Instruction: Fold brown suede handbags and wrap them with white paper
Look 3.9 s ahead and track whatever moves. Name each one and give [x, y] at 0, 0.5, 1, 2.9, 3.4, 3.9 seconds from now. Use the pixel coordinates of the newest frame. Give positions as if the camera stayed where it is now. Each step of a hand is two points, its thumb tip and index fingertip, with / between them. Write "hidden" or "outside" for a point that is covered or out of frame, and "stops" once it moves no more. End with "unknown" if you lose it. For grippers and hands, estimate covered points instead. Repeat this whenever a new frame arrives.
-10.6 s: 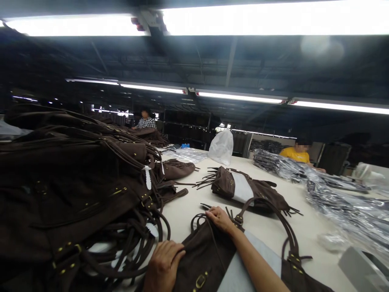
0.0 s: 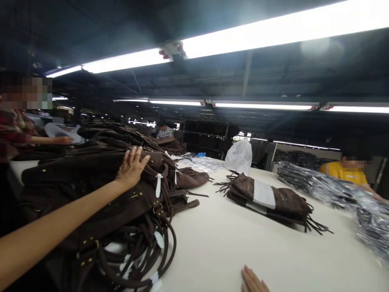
brown suede handbag with white tag: [94, 173] [90, 177] [92, 184] [229, 257] outside outside
left hand: [142, 168]/[152, 159] [154, 173]/[149, 171] [135, 196]/[134, 197] unknown

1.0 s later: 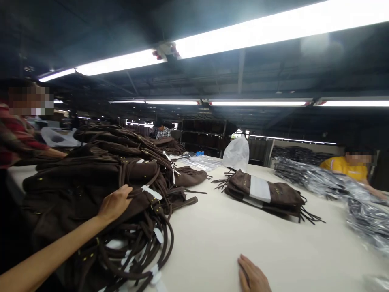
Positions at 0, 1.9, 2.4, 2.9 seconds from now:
brown suede handbag with white tag: [91, 185] [219, 244] outside outside

